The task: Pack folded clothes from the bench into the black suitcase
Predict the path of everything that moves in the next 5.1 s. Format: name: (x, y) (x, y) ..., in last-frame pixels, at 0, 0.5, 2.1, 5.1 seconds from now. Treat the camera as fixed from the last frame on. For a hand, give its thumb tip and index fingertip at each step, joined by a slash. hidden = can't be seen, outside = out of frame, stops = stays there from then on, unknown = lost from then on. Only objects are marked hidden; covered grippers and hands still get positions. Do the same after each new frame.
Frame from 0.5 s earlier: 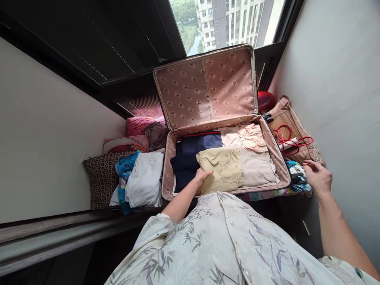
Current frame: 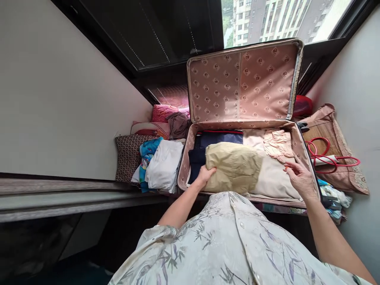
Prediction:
folded khaki shorts: (233, 167) hidden (210, 165) hidden
folded beige garment: (274, 179) (274, 179) (266, 177) (206, 163)
navy shorts with red and white stripe: (220, 139) (220, 139) (220, 139) (238, 148)
right hand: (285, 168)/(284, 164) (256, 170)/(253, 167) (264, 163)/(258, 160) (210, 151)/(215, 150)

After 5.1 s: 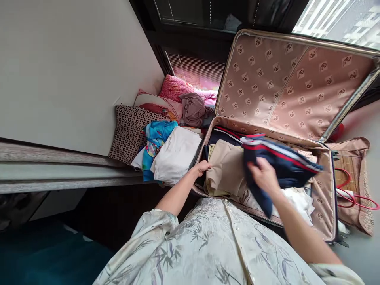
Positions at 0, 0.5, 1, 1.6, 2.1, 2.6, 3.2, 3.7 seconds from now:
folded beige garment: (227, 169) hidden hidden (200, 141) hidden hidden hidden hidden
navy shorts with red and white stripe: (278, 168) (244, 170) (245, 172) (229, 111) (188, 107) (189, 108) (194, 110) (194, 110)
folded cream trousers: hidden (211, 169) (211, 169) (211, 169) (211, 169) (211, 169) (223, 182) (240, 144)
left hand: (214, 169)/(212, 168) (236, 178)/(229, 163) (240, 184)/(243, 166) (209, 118)/(208, 108) unknown
right hand: (247, 164)/(248, 162) (231, 173)/(234, 162) (237, 173)/(236, 171) (213, 123)/(230, 97) (190, 124)/(190, 109) (230, 167)/(233, 158) (230, 177)/(227, 173) (242, 142)/(240, 130)

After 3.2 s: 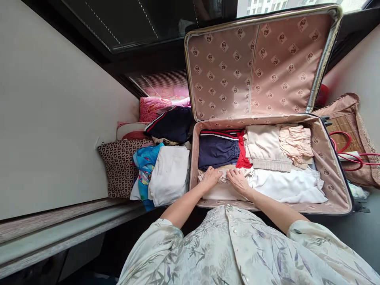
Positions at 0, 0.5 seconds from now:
folded cream trousers: (223, 187) (223, 146)
left hand: (217, 177)/(222, 174) (207, 140)/(205, 128)
right hand: (230, 177)/(227, 175) (229, 139)/(223, 128)

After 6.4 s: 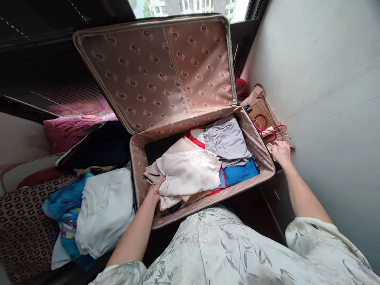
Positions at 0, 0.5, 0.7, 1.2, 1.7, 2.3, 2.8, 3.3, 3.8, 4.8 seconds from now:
folded cream trousers: (188, 172) (190, 171) (191, 172) (188, 173) (168, 183) (114, 154) (47, 193) (118, 151) stops
folded grey shorts: (227, 140) (224, 140) (222, 139) (212, 136) (191, 163) (154, 141) (82, 157) (90, 147) stops
left hand: (167, 178)/(165, 179) (168, 176)/(165, 179) (167, 177)/(165, 179) (165, 178)/(164, 180) (174, 178)/(169, 178) (101, 169)/(105, 157) unknown
right hand: (270, 145)/(267, 144) (230, 138)/(233, 133) unknown

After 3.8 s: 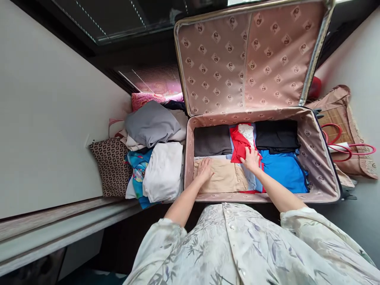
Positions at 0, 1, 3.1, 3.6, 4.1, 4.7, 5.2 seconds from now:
red garment with white panel: (243, 144) (244, 143) outside (353, 182) (361, 189) stops
light blue underwear with red trim: (252, 179) (252, 179) (252, 179) (248, 173) (250, 174) (296, 182) outside
left hand: (213, 172)/(212, 159) (216, 167)/(217, 162) (239, 173)/(235, 170) (244, 178)/(238, 171) (256, 174)/(247, 171) (296, 185)/(288, 177) (268, 177)/(262, 173)
right hand: (241, 157)/(246, 147) (245, 159)/(246, 148) (378, 176)/(374, 168) (334, 188)/(337, 176) (348, 184)/(341, 179) (308, 189)/(292, 175) (374, 187)/(378, 174)

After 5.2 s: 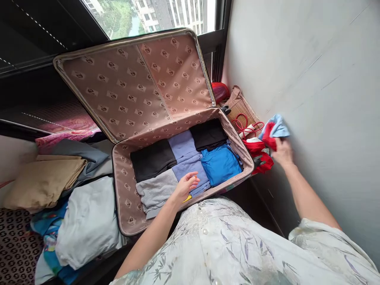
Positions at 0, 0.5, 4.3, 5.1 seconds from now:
light blue underwear with red trim: (274, 131) (261, 145) hidden hidden
bright blue shorts: (221, 164) (221, 164) outside (79, 210)
folded black garment: (208, 134) (208, 134) (24, 221) (42, 236)
left hand: (199, 176)/(198, 174) (188, 182)/(187, 180) (44, 244)/(46, 240) (127, 228)/(126, 223)
right hand: (272, 151)/(271, 140) (261, 147)/(258, 144) (78, 237)/(27, 242) (169, 182)/(166, 176)

